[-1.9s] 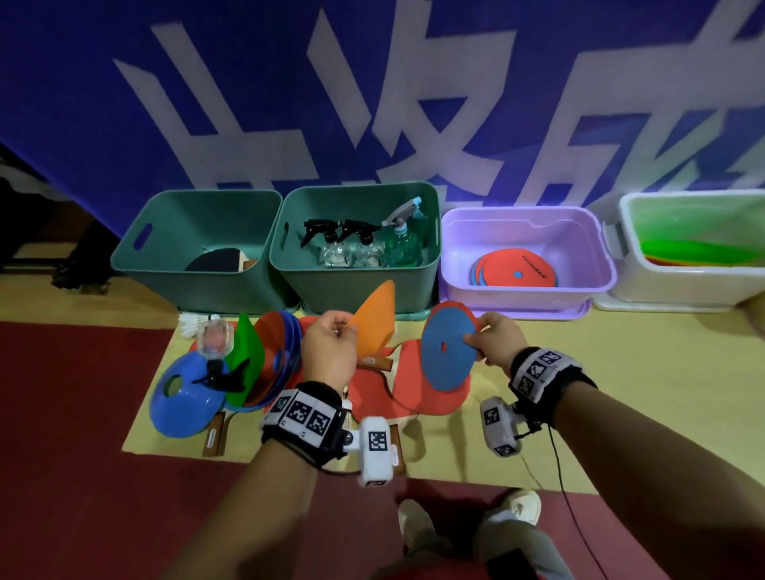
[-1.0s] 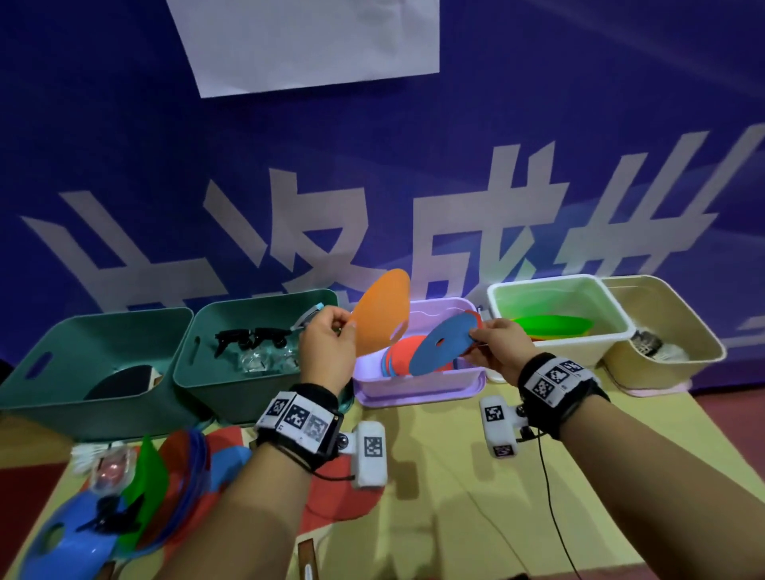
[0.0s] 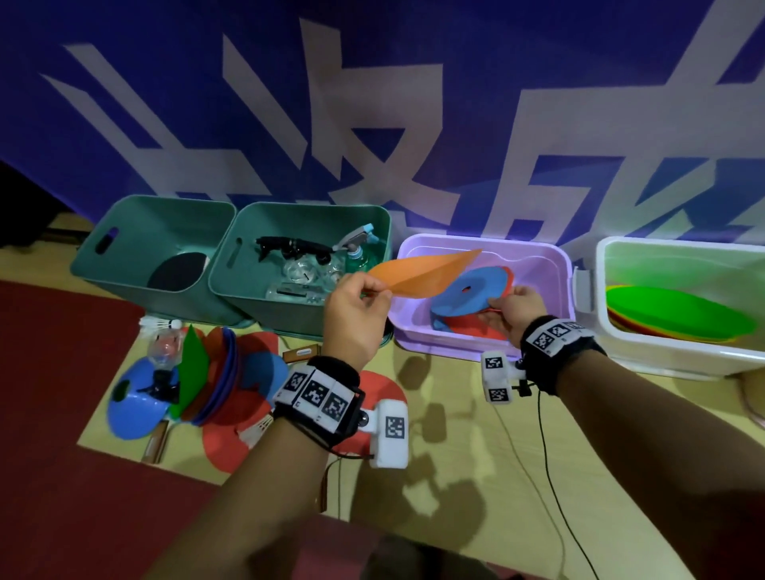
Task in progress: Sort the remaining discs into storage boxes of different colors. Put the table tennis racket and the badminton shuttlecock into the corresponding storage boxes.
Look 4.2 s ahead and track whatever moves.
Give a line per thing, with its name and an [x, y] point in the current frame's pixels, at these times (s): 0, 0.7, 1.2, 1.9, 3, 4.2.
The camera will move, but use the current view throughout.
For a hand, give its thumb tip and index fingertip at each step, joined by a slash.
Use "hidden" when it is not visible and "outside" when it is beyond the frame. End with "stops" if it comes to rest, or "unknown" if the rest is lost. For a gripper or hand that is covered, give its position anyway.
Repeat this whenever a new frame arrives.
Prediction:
orange disc: [421, 274] [473, 274] [640, 276] [715, 284] [682, 310] [670, 314]
left hand: [384, 291]/[385, 291] [429, 285]/[436, 283] [583, 291]/[600, 292] [695, 311]/[698, 296] [673, 330]/[679, 321] [353, 382]/[361, 368]
right hand: [492, 305]/[495, 295] [543, 295]/[551, 262] [717, 328]/[715, 314] outside [722, 327]/[705, 336] [403, 348]/[394, 342]

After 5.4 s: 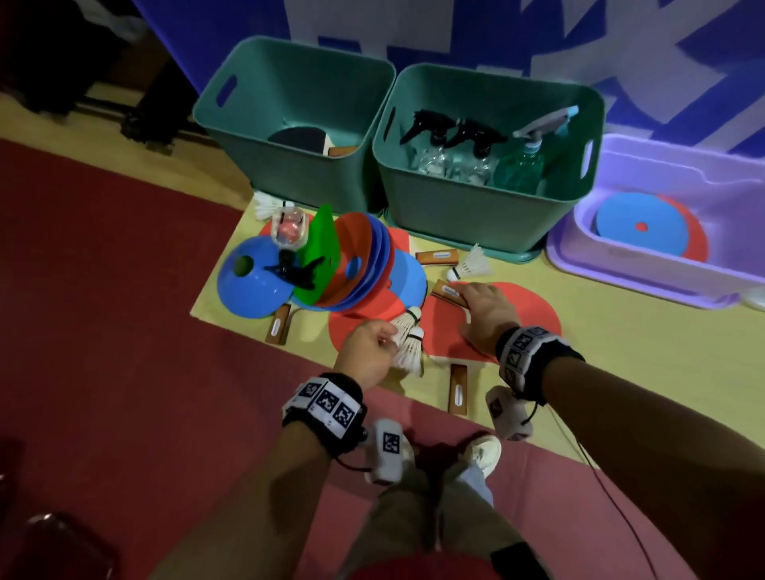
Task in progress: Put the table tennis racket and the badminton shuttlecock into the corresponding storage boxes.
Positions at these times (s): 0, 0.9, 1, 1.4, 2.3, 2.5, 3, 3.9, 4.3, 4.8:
red and black table tennis racket: [521, 311] [522, 315] [530, 314] [548, 340] [559, 360] [563, 367] [701, 389] outside outside outside
white feather shuttlecock: [410, 352] [410, 352] [410, 352] [410, 352] [454, 355] [463, 356] [575, 382] outside outside outside
left hand: [392, 339]/[396, 331] [398, 371]/[400, 370] [405, 374]/[405, 369] [422, 376]/[426, 364] [442, 372]/[441, 364] [450, 367]/[449, 361] [577, 393]/[583, 386] outside outside outside
right hand: [462, 329]/[455, 284] [487, 316]/[478, 283] [496, 313]/[490, 283] [560, 325]/[579, 318] [617, 389]/[647, 398] [626, 409]/[646, 411] outside outside outside outside

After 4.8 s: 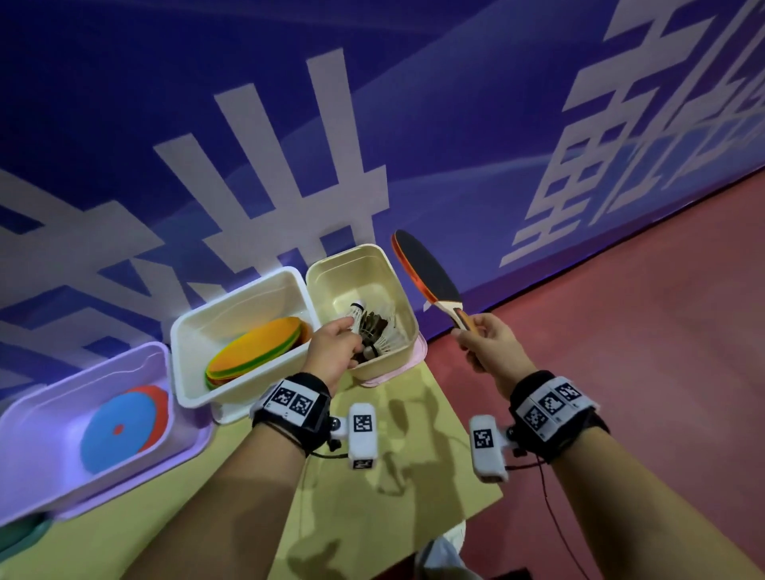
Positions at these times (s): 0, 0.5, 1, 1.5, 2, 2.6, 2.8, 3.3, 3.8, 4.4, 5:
red and black table tennis racket: [427, 270] [428, 267] [355, 270] outside outside outside outside outside outside outside outside
left hand: [358, 340]/[353, 318] [372, 328]/[365, 312] [315, 339]/[315, 324] outside outside outside outside outside outside outside outside
right hand: [455, 332]/[464, 329] [458, 320]/[470, 317] [400, 324]/[413, 317] outside/[53, 569] outside outside outside outside outside outside outside

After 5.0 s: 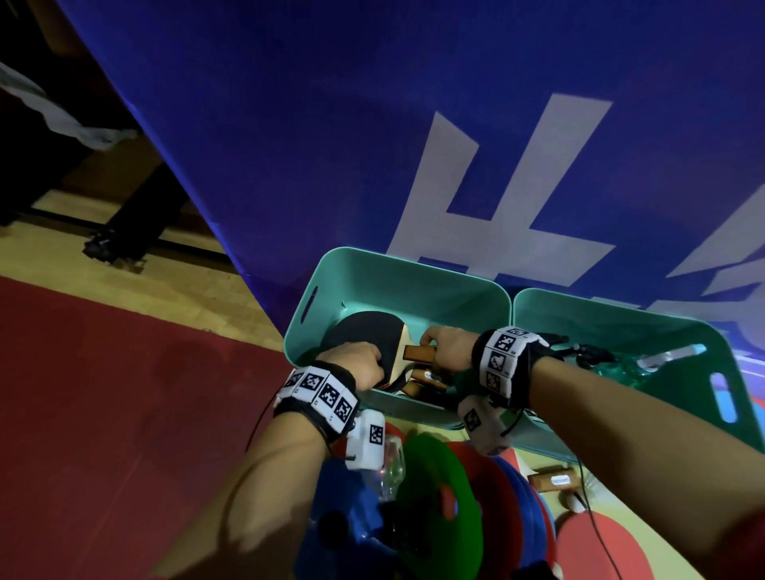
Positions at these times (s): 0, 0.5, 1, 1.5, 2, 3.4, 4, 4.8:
red and black table tennis racket: [372, 341] [387, 348] [403, 360] stops
red and black table tennis racket: [601, 550] [601, 550] [601, 550] [601, 550] [601, 550] outside outside outside
left hand: [378, 372]/[382, 359] [383, 353]/[387, 342] [429, 372]/[435, 355] [601, 549]/[606, 520] outside outside outside outside
right hand: [435, 356]/[425, 347] [437, 352]/[436, 333] [510, 365]/[496, 340] [712, 541]/[692, 516] outside outside outside outside

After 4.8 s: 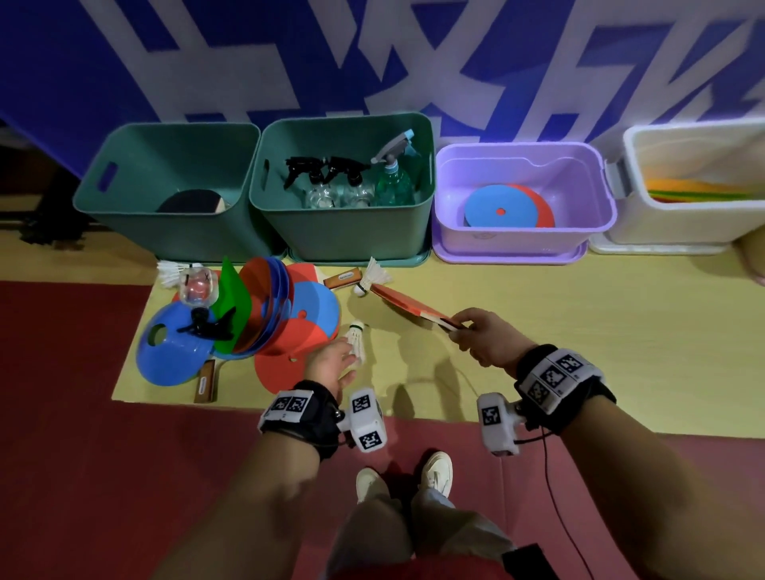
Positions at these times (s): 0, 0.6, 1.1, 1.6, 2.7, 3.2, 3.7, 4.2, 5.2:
red and black table tennis racket: [409, 305] [377, 213] [214, 142] [178, 150] [186, 208] [188, 207] [185, 195] stops
white feather shuttlecock: [353, 342] [331, 272] [192, 249] [114, 213] [145, 183] [145, 190] [146, 191] [335, 238] outside
left hand: [347, 347]/[350, 340] [319, 277]/[311, 268] [156, 252]/[140, 239] [51, 208]/[50, 198] [89, 170]/[82, 155] [83, 177]/[86, 163] [80, 185]/[79, 164] [290, 241]/[298, 223] outside
right hand: [452, 334]/[451, 329] [436, 243]/[432, 255] [276, 194]/[270, 186] [203, 165]/[199, 151] [192, 196]/[194, 193] [198, 207]/[205, 200] [181, 174]/[170, 157] [362, 238]/[353, 216] outside

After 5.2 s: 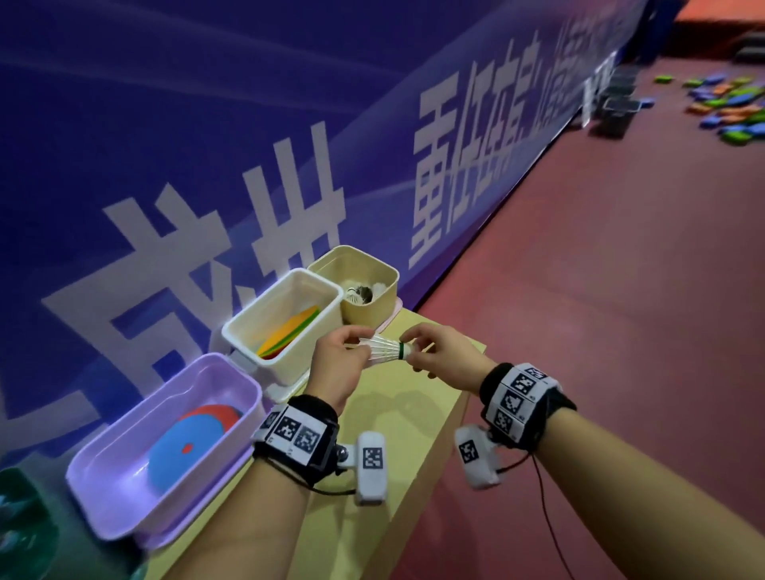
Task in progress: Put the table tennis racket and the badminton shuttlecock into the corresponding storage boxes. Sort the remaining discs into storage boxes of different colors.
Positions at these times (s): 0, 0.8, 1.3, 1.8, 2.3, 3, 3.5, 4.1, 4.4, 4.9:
white feather shuttlecock: [385, 350] [377, 278] [363, 287] [354, 289] [342, 280] [342, 280] [342, 280] hidden hidden hidden
left hand: [366, 349]/[375, 332] [372, 269]/[375, 259] [366, 274]/[362, 268] [366, 274]/[359, 270] [361, 273]/[358, 267] [358, 275]/[355, 266] [279, 452]/[268, 431] outside outside outside
right hand: [408, 355]/[401, 346] [401, 262]/[397, 254] [386, 275]/[379, 270] [374, 281]/[363, 282] [363, 273]/[354, 269] [370, 265]/[358, 258] [314, 393]/[291, 385] outside outside outside

